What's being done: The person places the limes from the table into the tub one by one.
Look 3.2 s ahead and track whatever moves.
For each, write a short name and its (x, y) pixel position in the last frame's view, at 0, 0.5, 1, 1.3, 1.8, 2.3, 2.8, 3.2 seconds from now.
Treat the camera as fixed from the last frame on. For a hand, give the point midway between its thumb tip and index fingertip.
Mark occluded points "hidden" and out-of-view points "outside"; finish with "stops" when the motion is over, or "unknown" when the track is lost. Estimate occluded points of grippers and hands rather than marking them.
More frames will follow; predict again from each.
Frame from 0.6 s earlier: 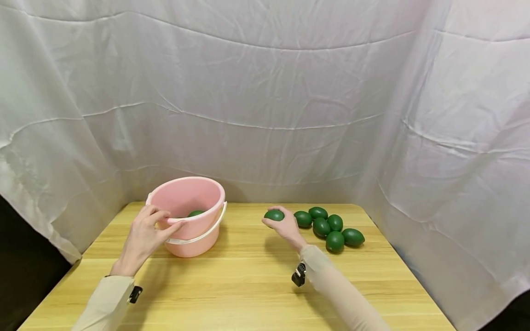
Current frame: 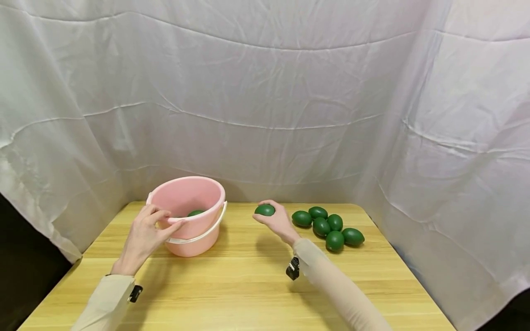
green lime: (265, 211) (256, 204) (250, 200) (246, 198) (242, 195) (233, 193) (223, 190) (211, 191)
right hand: (257, 210) (247, 204) (242, 200) (238, 197) (233, 194) (225, 193) (214, 191) (203, 193)

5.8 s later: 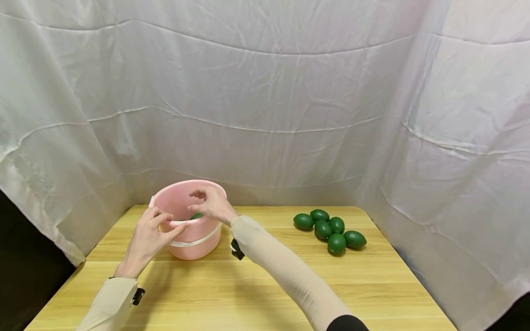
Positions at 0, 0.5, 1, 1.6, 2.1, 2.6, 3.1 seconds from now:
right hand: (190, 202) (197, 199) (207, 198) (228, 202) (245, 206) (259, 205) (277, 201)

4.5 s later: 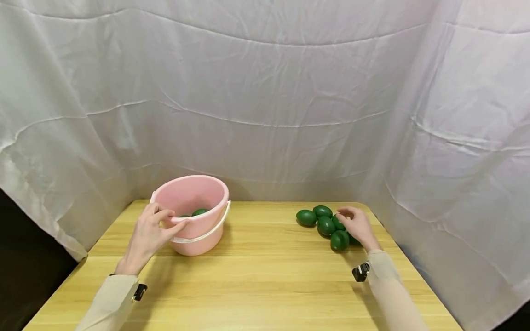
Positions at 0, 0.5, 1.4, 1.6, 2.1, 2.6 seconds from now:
green lime: (353, 240) (357, 236) (366, 227) (369, 224) (359, 218) (348, 216)
right hand: (339, 211) (355, 228) (361, 224) (365, 220) (353, 212) (341, 211)

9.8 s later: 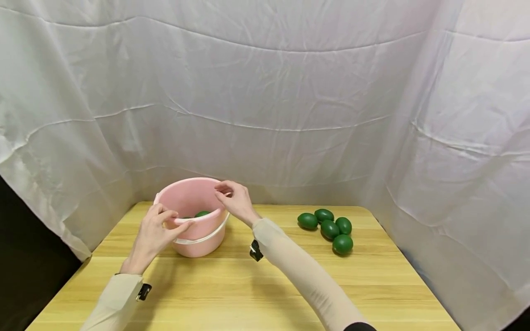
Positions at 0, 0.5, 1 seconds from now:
right hand: (217, 190) (228, 195) (252, 201)

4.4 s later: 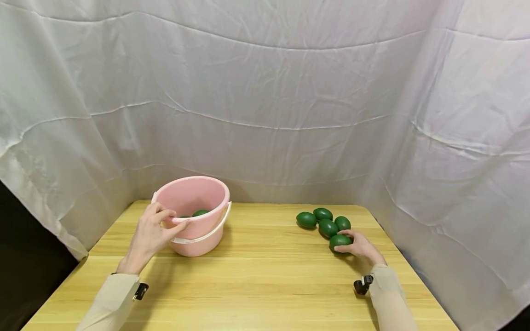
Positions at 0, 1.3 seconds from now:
green lime: (340, 243) (344, 227)
right hand: (337, 240) (336, 223)

